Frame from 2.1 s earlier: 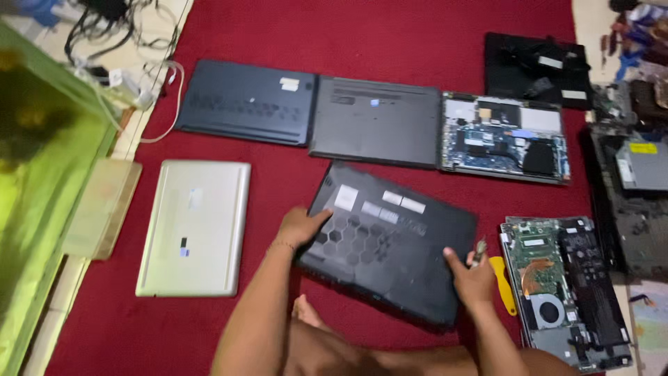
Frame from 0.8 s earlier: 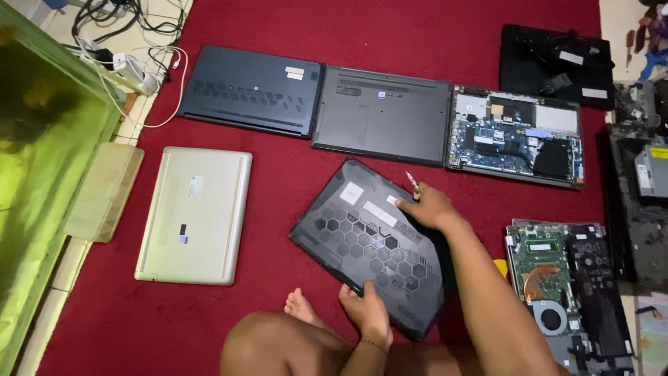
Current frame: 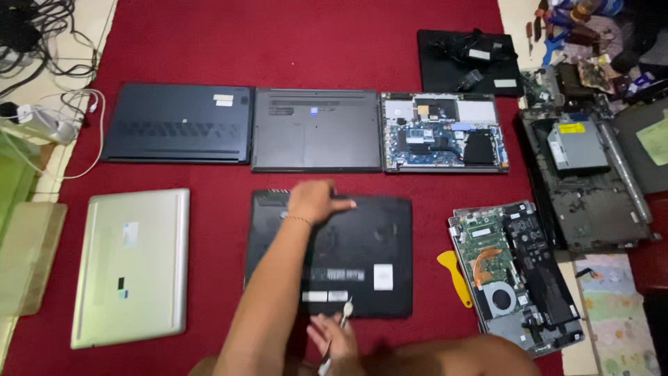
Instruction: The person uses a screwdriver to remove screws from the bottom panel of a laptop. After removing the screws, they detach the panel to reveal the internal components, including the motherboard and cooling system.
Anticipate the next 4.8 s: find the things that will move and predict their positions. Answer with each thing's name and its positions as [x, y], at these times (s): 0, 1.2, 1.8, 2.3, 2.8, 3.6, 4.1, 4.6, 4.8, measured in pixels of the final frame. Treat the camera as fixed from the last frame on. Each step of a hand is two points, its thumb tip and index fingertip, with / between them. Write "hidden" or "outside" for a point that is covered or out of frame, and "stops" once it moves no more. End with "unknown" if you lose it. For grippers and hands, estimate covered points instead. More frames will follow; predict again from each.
black laptop with honeycomb vents: [330, 254] [351, 258] stops
small screwdriver: [342, 322] [394, 282] [311, 214] [288, 203] [285, 201] [272, 211] [268, 209] hidden hidden
left hand: [356, 202]/[333, 194] [364, 331]/[371, 270] [365, 306]/[353, 261] [318, 271]/[295, 234] [318, 270]/[296, 236] [285, 216]/[281, 199] [288, 212]/[278, 191] [281, 204]/[268, 182] [285, 213]/[268, 181]
right hand: [323, 316]/[334, 313] [390, 304]/[395, 289] [314, 222]/[315, 210] [288, 203]/[293, 194] [285, 202]/[290, 193] [278, 201]/[280, 202] [273, 209]/[265, 196] [261, 202]/[263, 184] [276, 211]/[261, 180]

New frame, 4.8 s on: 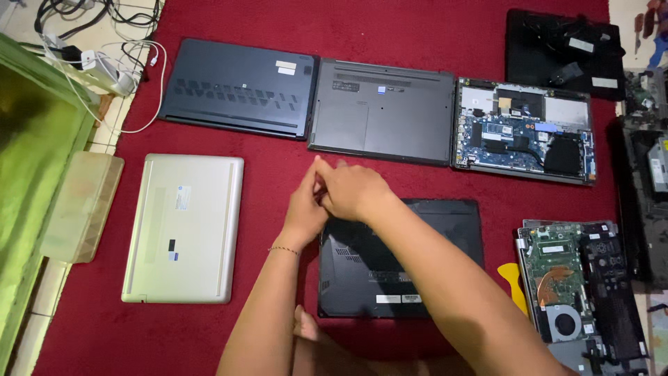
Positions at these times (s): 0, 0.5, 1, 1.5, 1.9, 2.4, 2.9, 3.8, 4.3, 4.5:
small screwdriver: hidden hidden [325, 193] [330, 203] [334, 199] [362, 193] [383, 189] [372, 195] hidden hidden
left hand: [340, 202]/[326, 165] [339, 197]/[318, 161] [320, 217]/[317, 197] [330, 210]/[326, 200] [331, 210]/[331, 204] [333, 206]/[330, 203] [336, 203]/[326, 198] [317, 207]/[312, 206] [363, 225]/[359, 200] [367, 229]/[357, 200]
right hand: [334, 199]/[320, 164] [330, 185]/[323, 170] [327, 191]/[328, 174] [331, 199]/[334, 179] [335, 188]/[341, 183] [362, 186]/[367, 183] [387, 185]/[394, 184] [382, 194]/[386, 195] [366, 192]/[370, 178] [376, 206]/[359, 179]

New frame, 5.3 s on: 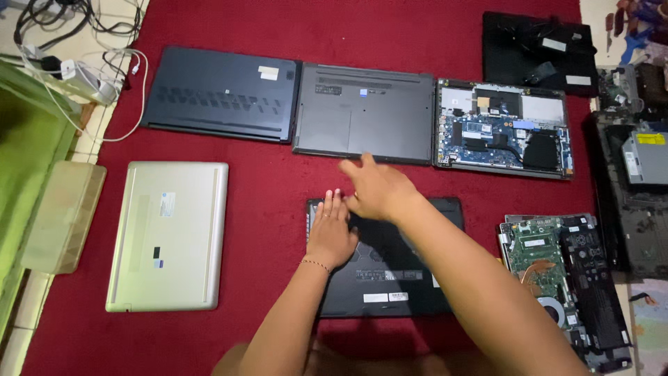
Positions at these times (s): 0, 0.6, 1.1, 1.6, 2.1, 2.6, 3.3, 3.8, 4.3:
small screwdriver: hidden [348, 192] [354, 192] [360, 191] [414, 185] [437, 190] [428, 192] [415, 193] [420, 193]
left hand: [354, 232]/[345, 201] [355, 234]/[345, 201] [350, 215]/[343, 204] [352, 210]/[348, 199] [315, 192]/[315, 189] [300, 209]/[293, 210] [301, 213]/[289, 213] [386, 242]/[376, 209] [401, 257]/[382, 213]
right hand: [352, 202]/[345, 176] [350, 194]/[352, 173] [356, 199]/[350, 174] [366, 186]/[370, 180] [412, 183]/[418, 180] [439, 189]/[445, 186] [432, 189]/[441, 193] [417, 195]/[429, 191] [433, 194]/[422, 192]

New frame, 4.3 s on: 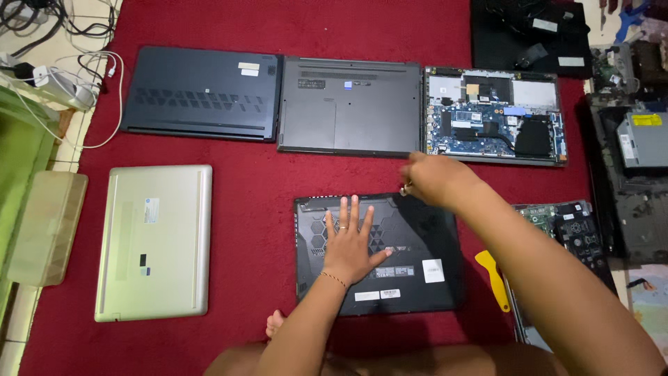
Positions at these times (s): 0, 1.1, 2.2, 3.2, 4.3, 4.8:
small screwdriver: [407, 187] [406, 190] [407, 187] [408, 188] [421, 180] [420, 182]
right hand: [420, 187]/[409, 186] [409, 187]/[405, 162] [408, 181]/[401, 165] [411, 177]/[417, 167] [422, 179]/[429, 175] [422, 180]/[429, 177]

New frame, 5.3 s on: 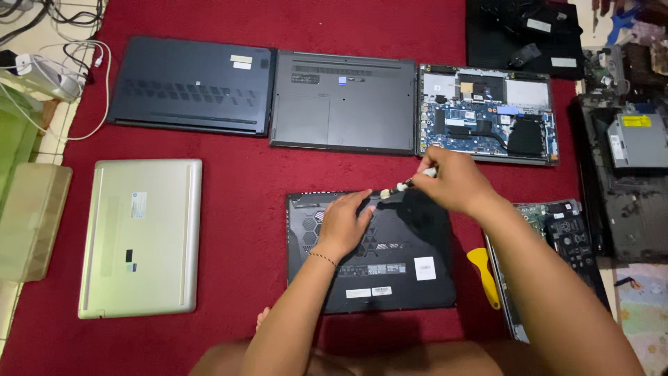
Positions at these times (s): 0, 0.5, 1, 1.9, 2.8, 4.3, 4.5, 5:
small screwdriver: [410, 182] [416, 180] [419, 179] [400, 183] [461, 184] [451, 186] [448, 189] [455, 187]
left hand: [370, 209]/[371, 192] [367, 218]/[370, 205] [367, 215]/[367, 198] [366, 203]/[368, 199] [277, 204]/[275, 203] [283, 206]/[287, 198] [287, 210]/[291, 203] [287, 222]/[287, 225]
right hand: [417, 180]/[424, 174] [419, 180]/[427, 175] [420, 178]/[428, 175] [406, 182]/[413, 179] [464, 184]/[471, 181] [456, 176]/[463, 165] [452, 188]/[453, 161] [456, 192]/[450, 160]

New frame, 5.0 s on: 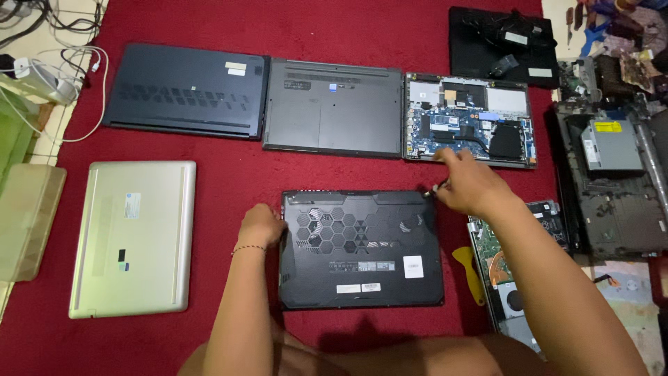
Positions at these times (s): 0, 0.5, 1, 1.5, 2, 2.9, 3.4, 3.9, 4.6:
small screwdriver: [439, 187] [441, 186] [436, 186] [436, 186] [441, 187] [429, 224] [468, 261] [455, 263] [439, 258]
left hand: [279, 223]/[280, 226] [287, 226]/[281, 227] [286, 226]/[280, 226] [271, 207]/[273, 203] [287, 197]/[285, 189] [285, 205]/[288, 199] [274, 221]/[269, 217] [310, 227]/[301, 205] [321, 249]/[307, 214]
right hand: [441, 191]/[434, 161] [443, 190]/[438, 166] [444, 185]/[441, 172] [444, 189]/[444, 170] [445, 188]/[452, 182] [436, 232]/[437, 222] [470, 265]/[482, 261] [455, 266]/[458, 259] [454, 261]/[447, 261]

